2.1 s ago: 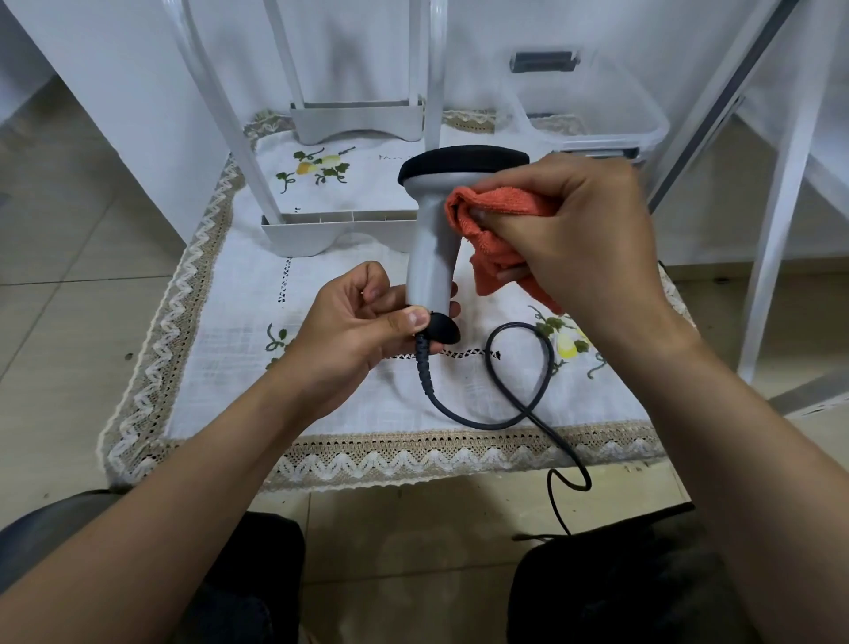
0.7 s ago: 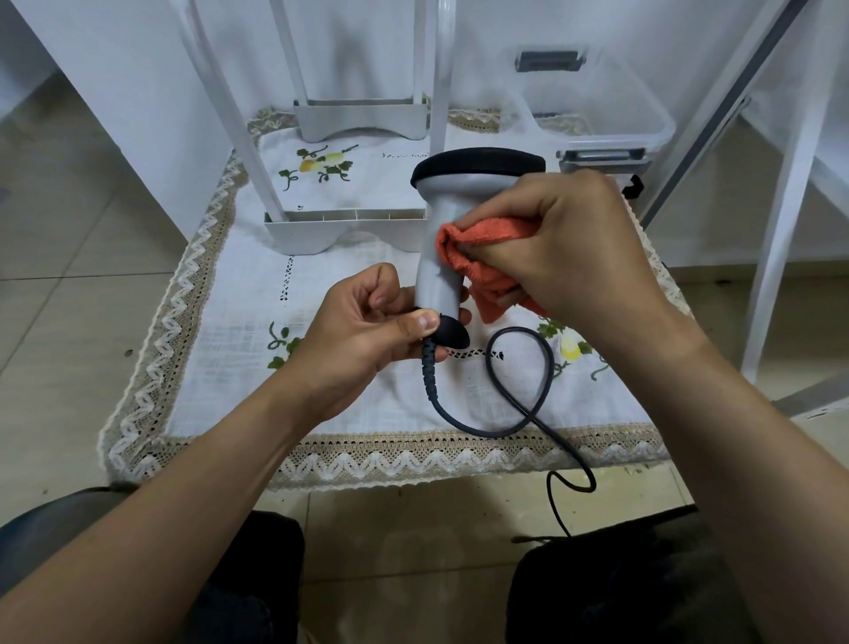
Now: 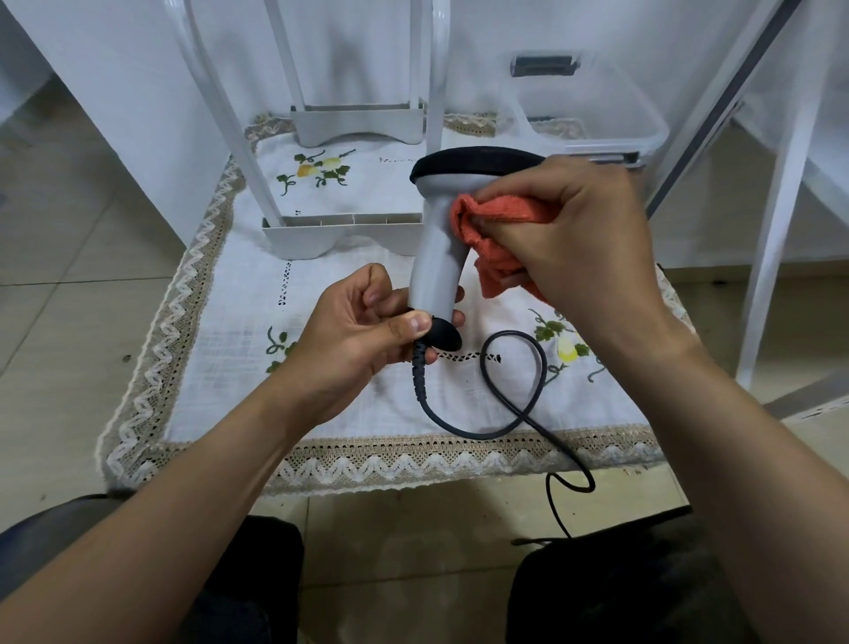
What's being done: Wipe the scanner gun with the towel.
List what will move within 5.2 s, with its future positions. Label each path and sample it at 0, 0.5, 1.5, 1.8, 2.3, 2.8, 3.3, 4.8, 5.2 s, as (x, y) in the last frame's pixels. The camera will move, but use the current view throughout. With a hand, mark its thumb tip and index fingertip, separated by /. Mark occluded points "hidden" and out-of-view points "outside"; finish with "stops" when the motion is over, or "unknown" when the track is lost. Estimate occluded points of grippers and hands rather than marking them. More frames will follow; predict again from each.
orange towel: (499, 239) (494, 244) (480, 261) (471, 294) (499, 239) (490, 261) (485, 264) (483, 278) (506, 231)
left hand: (425, 324)/(376, 303) (424, 322)/(373, 304) (420, 315)/(364, 302) (416, 306)/(356, 303) (419, 313)/(372, 302) (423, 319)/(371, 304) (424, 322)/(375, 311) (415, 307)/(362, 299) (418, 312)/(369, 297)
right hand: (476, 216)/(478, 213) (471, 217)/(473, 210) (454, 236)/(456, 230) (439, 276)/(435, 265) (482, 217)/(482, 210) (464, 227)/(464, 226) (461, 236)/(460, 234) (452, 261)/(453, 252) (486, 198)/(487, 188)

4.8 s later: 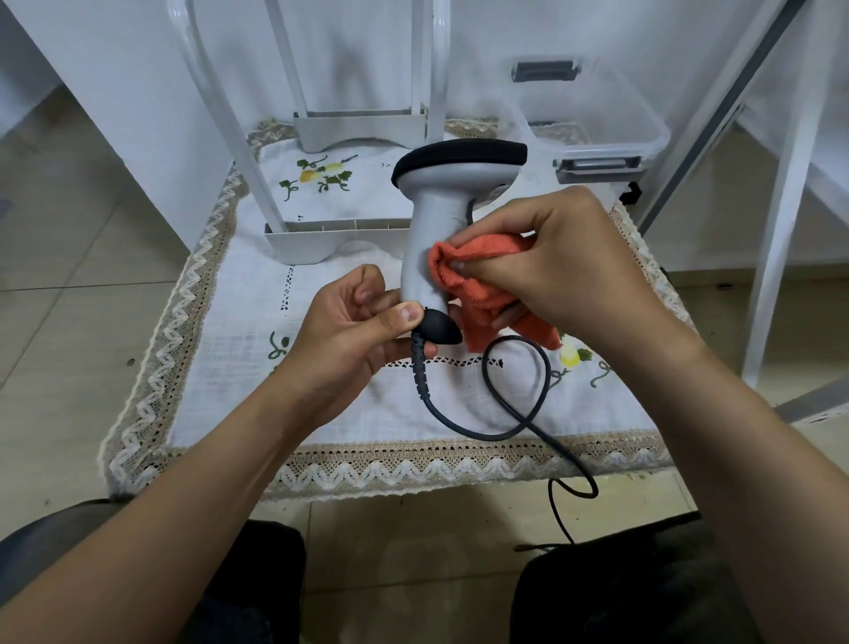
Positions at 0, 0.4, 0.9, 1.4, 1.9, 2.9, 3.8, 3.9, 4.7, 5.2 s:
gray and black barcode scanner gun: (436, 222) (442, 223) (435, 218) (428, 212) (464, 209) (501, 227) (426, 173) (433, 184) (458, 211) (454, 206)
orange towel: (484, 284) (507, 237) (488, 273) (477, 304) (494, 286) (501, 292) (527, 207) (520, 195) (512, 219) (505, 222)
left hand: (416, 313)/(364, 305) (419, 318)/(370, 303) (421, 312)/(366, 303) (410, 302)/(358, 294) (433, 324)/(385, 302) (446, 313)/(465, 328) (407, 278)/(439, 286) (412, 285)/(441, 293) (436, 302)/(457, 314) (433, 300)/(454, 309)
right hand: (454, 267)/(454, 257) (487, 204)/(488, 194) (459, 246)/(462, 239) (447, 279)/(446, 269) (492, 239)/(476, 241) (528, 231)/(510, 215) (513, 186)/(518, 168) (509, 181)/(511, 155) (497, 202)/(496, 181) (481, 207)/(485, 189)

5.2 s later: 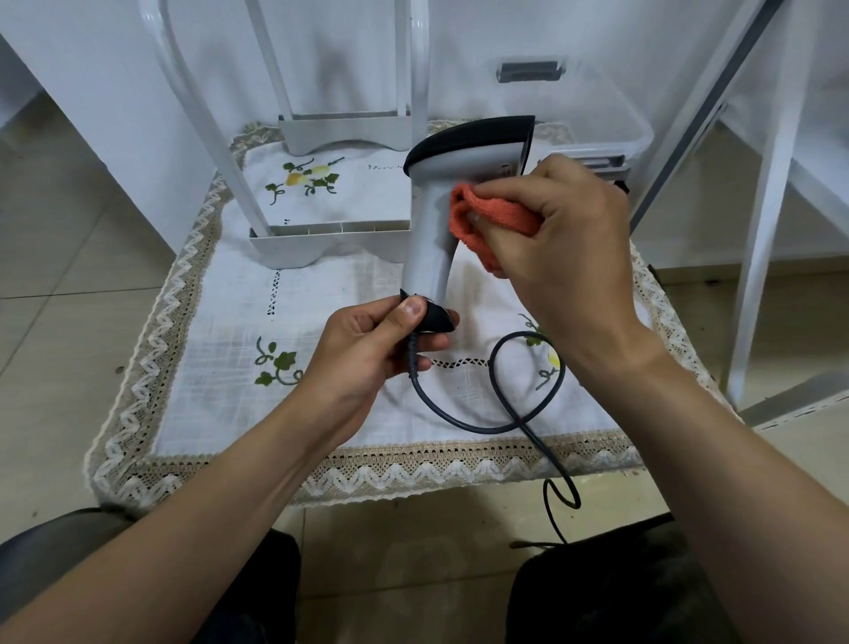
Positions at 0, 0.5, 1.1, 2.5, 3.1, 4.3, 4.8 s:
gray and black barcode scanner gun: (438, 208) (437, 211) (435, 206) (445, 200) (448, 198) (462, 185) (467, 187)
orange towel: (488, 223) (482, 233) (484, 229) (479, 246) (466, 287) (521, 237) (512, 241)
left hand: (418, 303)/(441, 311) (417, 306)/(436, 312) (415, 303)/(437, 312) (415, 299)/(444, 313) (418, 293)/(445, 301) (432, 295)/(474, 312) (441, 292)/(480, 310)
right hand: (464, 209)/(468, 191) (458, 215)/(461, 202) (463, 208)/(464, 194) (457, 230)/(456, 210) (441, 275)/(436, 255) (513, 200)/(504, 185) (506, 205)/(499, 187)

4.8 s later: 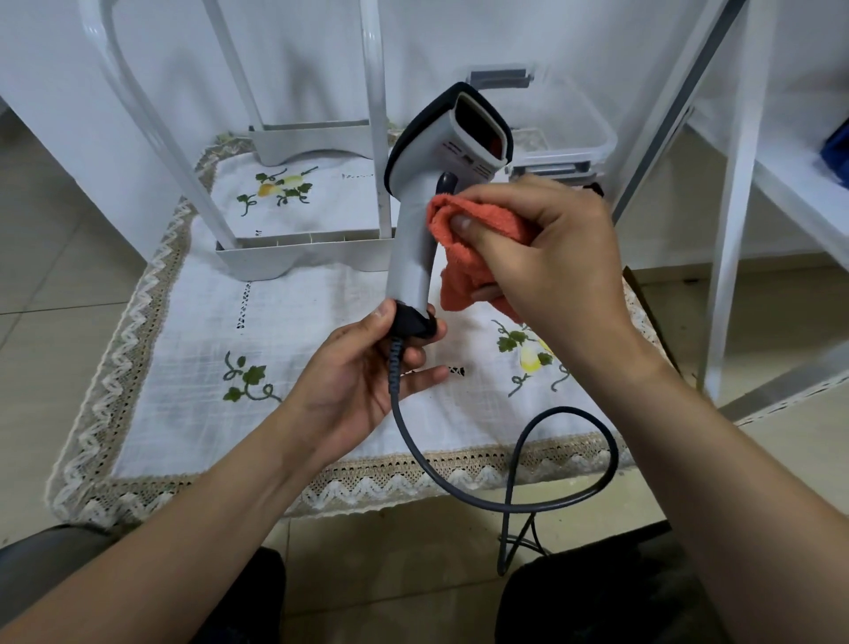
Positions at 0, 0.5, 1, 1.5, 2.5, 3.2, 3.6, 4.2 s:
gray and black barcode scanner gun: (424, 197) (416, 202) (411, 189) (422, 193) (432, 195) (421, 191) (387, 161) (414, 172)
orange towel: (472, 250) (441, 277) (453, 261) (461, 255) (470, 245) (440, 291) (467, 256) (432, 240)
left hand: (403, 302)/(443, 320) (395, 304)/(432, 318) (396, 300)/(435, 316) (404, 303)/(435, 322) (401, 300)/(438, 321) (391, 293)/(433, 311) (397, 293)/(444, 300) (414, 306)/(460, 323)
right hand: (465, 213)/(456, 196) (427, 257)/(414, 236) (443, 235)/(435, 212) (444, 231)/(438, 206) (452, 225)/(444, 202) (424, 282)/(410, 266) (486, 210)/(470, 214) (458, 204)/(413, 216)

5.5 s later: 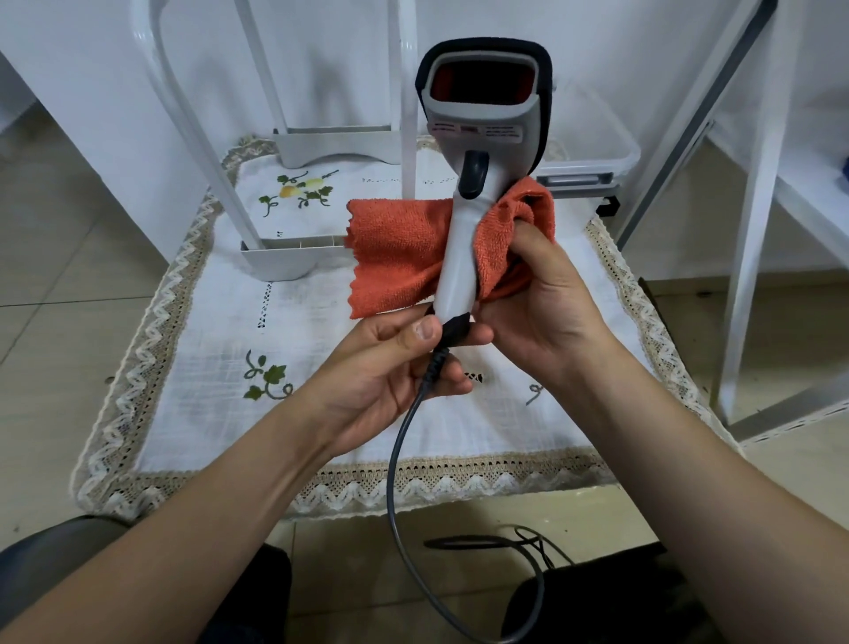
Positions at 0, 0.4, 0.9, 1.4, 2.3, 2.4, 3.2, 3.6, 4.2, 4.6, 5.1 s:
gray and black barcode scanner gun: (474, 189) (466, 197) (468, 211) (465, 203) (446, 201) (444, 203) (458, 212) (454, 204) (441, 204) (438, 198) (435, 196)
orange towel: (451, 248) (497, 253) (509, 251) (508, 258) (505, 267) (506, 255) (488, 272) (483, 277) (472, 319) (475, 321) (479, 328)
left hand: (445, 327)/(478, 321) (433, 327)/(453, 300) (434, 326)/(456, 319) (439, 331)/(458, 325) (422, 306)/(443, 315) (420, 308)/(442, 315) (437, 320)/(455, 328) (429, 317)/(451, 320) (426, 312)/(448, 316) stops
right hand: (481, 226)/(468, 211) (485, 241)/(506, 226) (506, 211)/(518, 183) (497, 216)/(510, 192) (518, 224)/(501, 211) (529, 216)/(516, 192) (487, 234)/(470, 205) (484, 240)/(465, 211) (458, 285)/(432, 265) (466, 281)/(439, 262) (465, 290)/(441, 272)

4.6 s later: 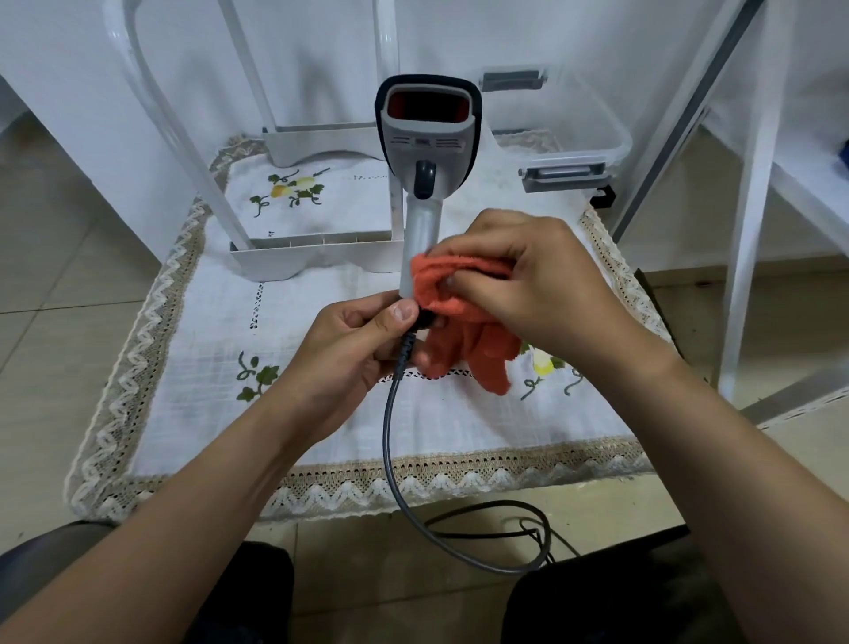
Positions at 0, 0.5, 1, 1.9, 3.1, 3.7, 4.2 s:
gray and black barcode scanner gun: (424, 193) (421, 191) (456, 200) (430, 189) (443, 193) (438, 194) (423, 190)
orange towel: (466, 317) (470, 324) (498, 252) (490, 270) (494, 254) (485, 279) (472, 309)
left hand: (411, 308)/(439, 312) (413, 308)/(439, 315) (426, 320)/(447, 325) (409, 311)/(445, 323) (416, 323)/(449, 328) (412, 319)/(447, 332) (406, 307)/(443, 326)
right hand: (455, 276)/(427, 258) (454, 286)/(429, 268) (498, 208)/(484, 178) (496, 222)/(482, 196) (492, 214)/(483, 185) (474, 245)/(459, 219) (460, 267)/(440, 246)

